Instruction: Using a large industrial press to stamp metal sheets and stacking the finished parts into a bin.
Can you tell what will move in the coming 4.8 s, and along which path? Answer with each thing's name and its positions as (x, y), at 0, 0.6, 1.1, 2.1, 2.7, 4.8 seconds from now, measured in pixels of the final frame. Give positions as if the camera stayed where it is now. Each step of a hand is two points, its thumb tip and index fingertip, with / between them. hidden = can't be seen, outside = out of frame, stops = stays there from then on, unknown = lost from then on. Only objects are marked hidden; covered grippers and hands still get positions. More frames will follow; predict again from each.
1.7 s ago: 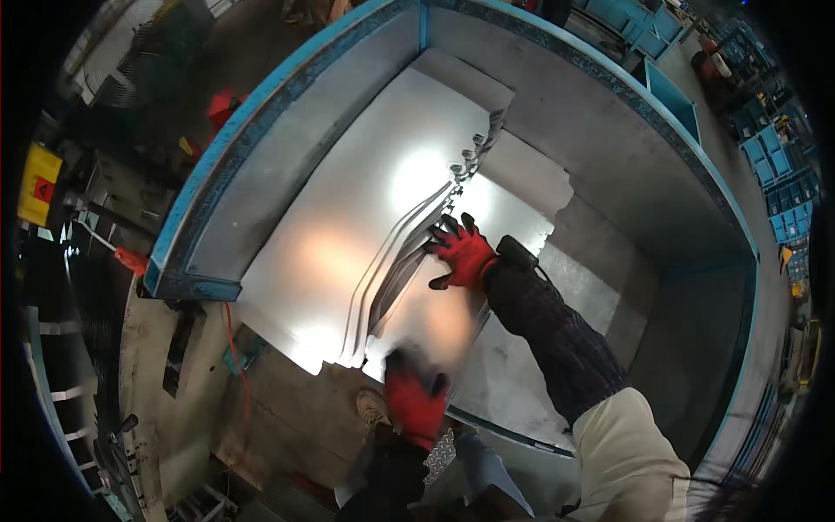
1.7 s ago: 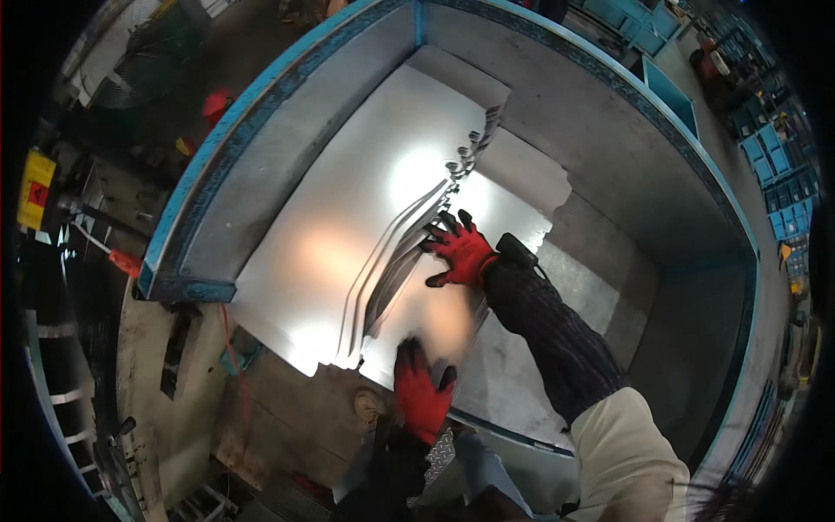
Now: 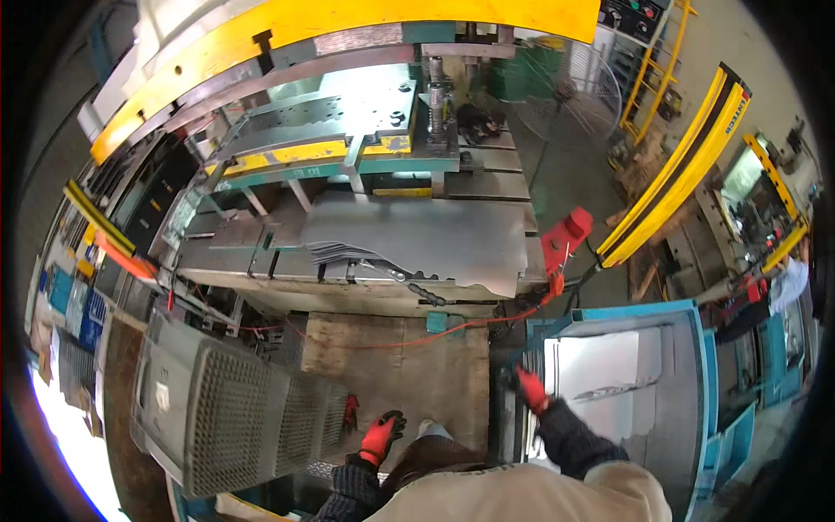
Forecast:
bunch of stamped metal sheets: (417, 238) (417, 238) (407, 238) (409, 274) (409, 285) (411, 285)
left hand: (394, 417)/(401, 415) (356, 385)/(362, 382) (314, 247)/(297, 241) (316, 279)/(314, 295) (309, 288)/(307, 297) (304, 274)/(308, 285)
right hand: (515, 373)/(512, 369) (508, 281)/(508, 283) (519, 268)/(526, 267) (532, 278)/(538, 277) (536, 308)/(540, 307) (539, 299)/(536, 309)

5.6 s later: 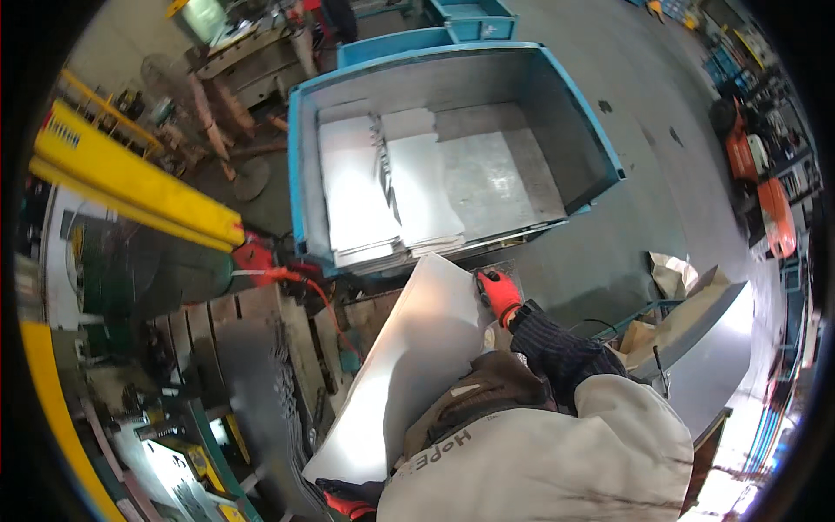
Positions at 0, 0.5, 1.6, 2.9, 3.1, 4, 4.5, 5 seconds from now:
bunch of stamped metal sheets: (407, 359) (456, 280) (442, 154) (395, 181) (407, 177) (407, 177) hidden hidden
left hand: (336, 480)/(327, 478) (368, 417)/(364, 413) (447, 303)/(448, 306) (445, 247)/(436, 256) (445, 251)/(430, 263) (468, 429)/(464, 423) (445, 449)/(441, 442) (368, 462)/(369, 453)
right hand: (476, 274)/(481, 284) (532, 221)/(534, 230) (466, 127)/(475, 132) (432, 152)/(430, 148) (463, 182)/(459, 181) (431, 296)/(430, 294) (397, 321)/(400, 309) (304, 295)/(307, 295)

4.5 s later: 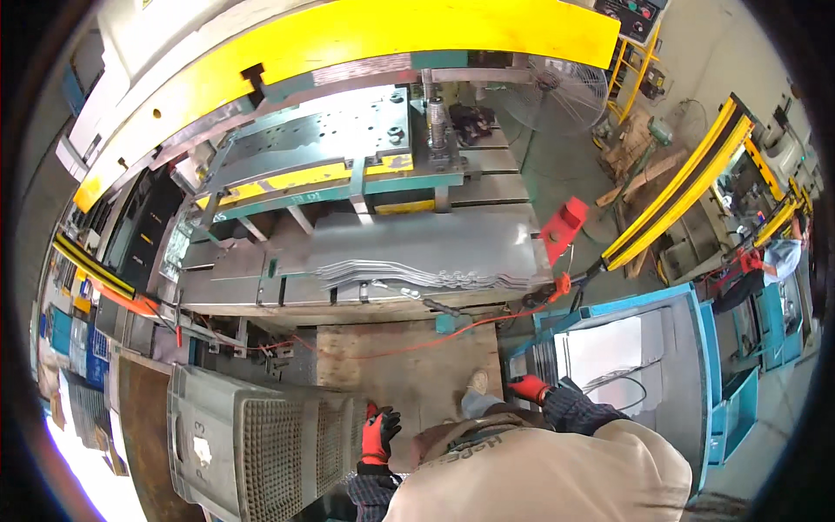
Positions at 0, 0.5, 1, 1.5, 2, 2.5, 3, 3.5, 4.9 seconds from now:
bunch of stamped metal sheets: (428, 244) (428, 244) (427, 251) (431, 262) (434, 260) (432, 267) (429, 271) (437, 278) (430, 292)
left hand: (384, 413)/(389, 409) (378, 335)/(385, 336) (330, 263)/(320, 273) (337, 279)/(327, 290) (337, 265)/(324, 280) (338, 288)/(329, 303) (354, 288)/(341, 305) (333, 285)/(335, 298) (325, 294)/(315, 309)
right hand: (506, 385)/(512, 387) (542, 305)/(539, 306) (547, 279)/(552, 281) (563, 276)/(564, 281) (558, 281)/(557, 284) (561, 279)/(563, 282) (551, 268)/(556, 272) (547, 290)/(562, 287) (552, 290)/(558, 284)

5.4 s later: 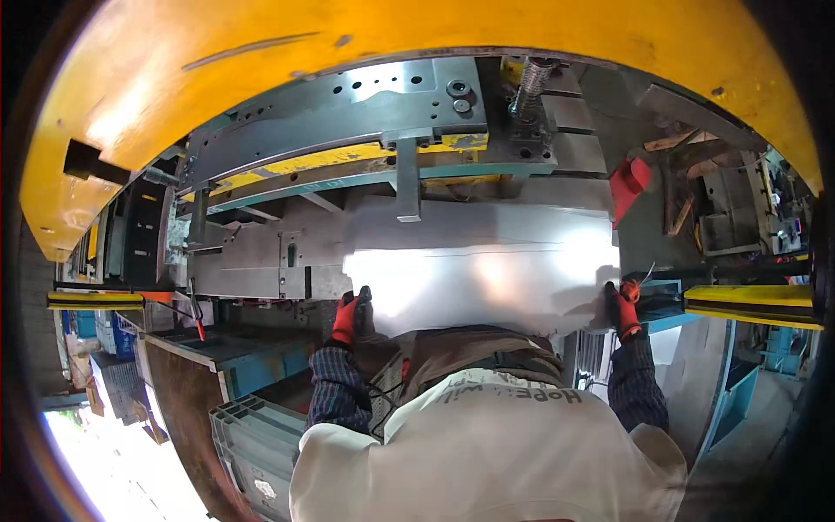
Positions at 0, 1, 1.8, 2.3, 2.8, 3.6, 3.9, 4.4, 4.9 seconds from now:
bunch of stamped metal sheets: (480, 286) (486, 280) (493, 280) (486, 277) (487, 279) (511, 381) (519, 434) (544, 452) (564, 436)
left hand: (363, 292)/(367, 306) (350, 305)/(362, 311) (338, 287)/(343, 306) (343, 277)/(346, 288) (333, 269)/(341, 287) (389, 286)/(391, 289) (467, 323)/(468, 320) (525, 351)/(510, 361) (512, 372)/(502, 377)
right hand: (611, 284)/(613, 293) (620, 287)/(624, 289) (609, 279)/(615, 286) (616, 273)/(621, 279) (609, 295)/(605, 303) (563, 448)/(561, 448) (525, 497)/(521, 497) (540, 519)/(533, 520) (592, 483)/(586, 484)

